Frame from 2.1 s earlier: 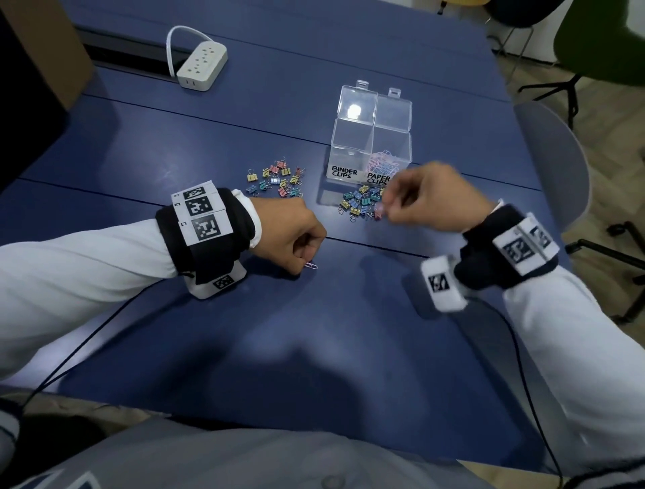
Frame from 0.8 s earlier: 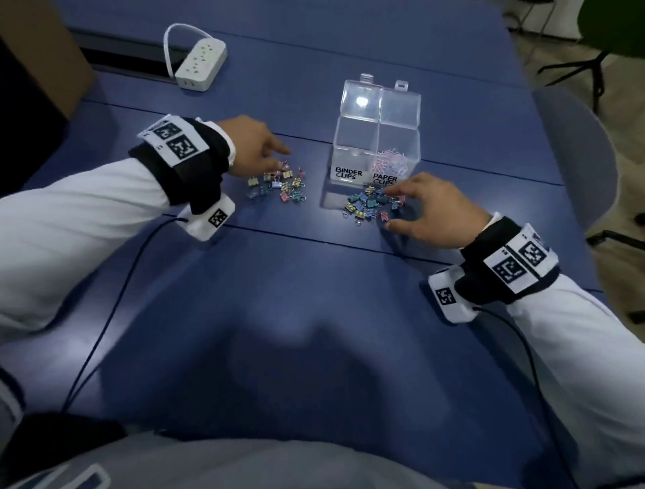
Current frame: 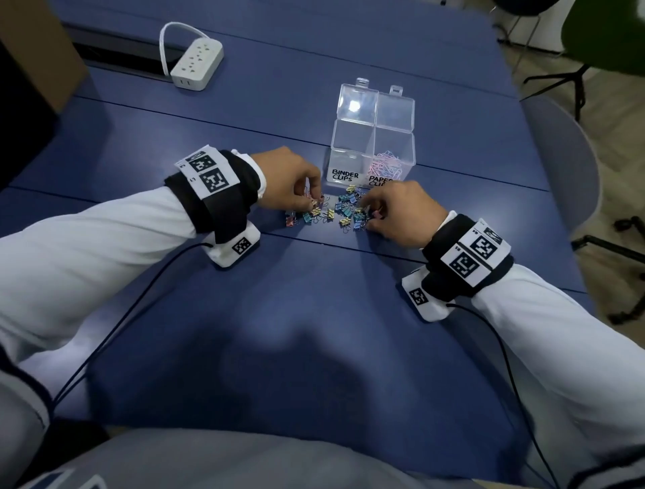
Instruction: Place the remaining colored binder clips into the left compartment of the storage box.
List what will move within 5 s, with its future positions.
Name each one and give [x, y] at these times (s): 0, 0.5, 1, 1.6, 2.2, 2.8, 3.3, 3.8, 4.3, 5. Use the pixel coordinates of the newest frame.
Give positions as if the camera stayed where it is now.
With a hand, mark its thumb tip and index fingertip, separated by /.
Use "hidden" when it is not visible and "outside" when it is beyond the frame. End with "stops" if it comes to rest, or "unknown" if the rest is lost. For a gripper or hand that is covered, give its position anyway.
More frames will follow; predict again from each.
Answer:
pink binder clip: [375, 214] [375, 223] [375, 221] hidden hidden [369, 160] hidden hidden hidden hidden
left hand: [313, 204]/[316, 197] [308, 190]/[314, 187] [327, 205]/[325, 203] [362, 132]/[355, 133] [344, 131]/[356, 127] [308, 226]/[312, 204] [306, 219]/[310, 214] [334, 183]/[344, 178] [351, 135]/[363, 123] [324, 230]/[327, 216]
right hand: [371, 221]/[361, 205] [379, 204]/[371, 197] [378, 225]/[370, 214] [373, 227]/[366, 211] [382, 222]/[370, 216] [375, 165]/[370, 160] [370, 146]/[367, 137] [389, 229]/[375, 216] [387, 230]/[375, 225] [358, 232]/[352, 220]

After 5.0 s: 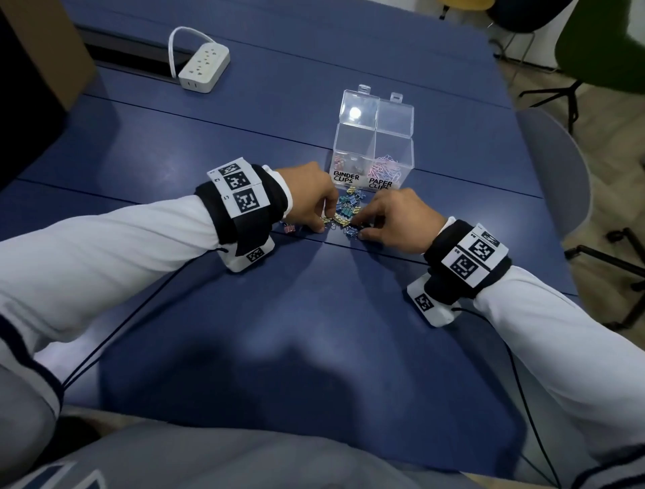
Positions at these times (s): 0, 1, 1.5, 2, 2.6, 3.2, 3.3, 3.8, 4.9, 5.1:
blue binder clip: hidden hidden hidden hidden hidden [363, 167] [367, 134] hidden hidden hidden
left hand: [325, 228]/[328, 215] [346, 131]/[345, 131] [358, 155]/[355, 157] [338, 212]/[348, 189] [336, 220]/[352, 203] [326, 217]/[330, 212] [325, 217]/[329, 213] [344, 155]/[344, 148] [296, 231]/[296, 219] [301, 228]/[302, 217]
right hand: [357, 231]/[352, 219] [383, 130]/[361, 121] [384, 205]/[360, 196] [382, 224]/[365, 221] [366, 237]/[357, 217] [370, 171]/[360, 162] [370, 137]/[362, 128] [370, 145]/[366, 130] [348, 232]/[340, 222] [352, 225]/[342, 220]

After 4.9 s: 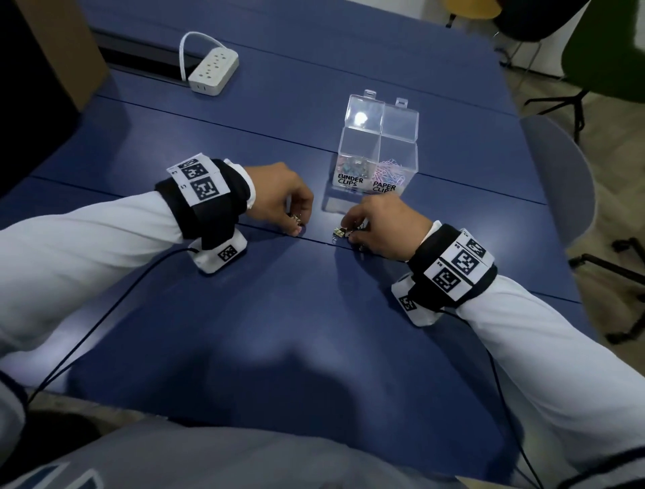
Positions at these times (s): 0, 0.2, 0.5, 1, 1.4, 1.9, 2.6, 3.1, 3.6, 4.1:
yellow binder clip: [340, 233] [340, 233] [340, 233] [340, 233] [340, 233] [332, 231] [364, 136] hidden hidden hidden
teal binder clip: hidden hidden hidden [365, 225] [365, 225] [365, 225] [365, 225] [361, 232] [367, 167] hidden
blue and teal binder clips: hidden hidden [263, 195] [263, 195] [263, 195] [267, 197] [272, 196] [361, 130] hidden hidden
left hand: [299, 232]/[300, 221] [305, 229]/[306, 218] [322, 209]/[321, 198] [364, 146]/[366, 141] [271, 183]/[268, 166] [265, 203]/[271, 192] [269, 197]/[269, 193] [356, 129]/[354, 123] [332, 155]/[333, 152] [313, 203]/[312, 202]
right hand: [351, 234]/[343, 224] [355, 227]/[345, 223] [365, 217]/[352, 216] [372, 165]/[363, 159] [365, 128]/[353, 126] [328, 237]/[321, 213] [366, 130]/[358, 125] [360, 232]/[355, 216] [374, 169]/[371, 164] [390, 150]/[377, 142]

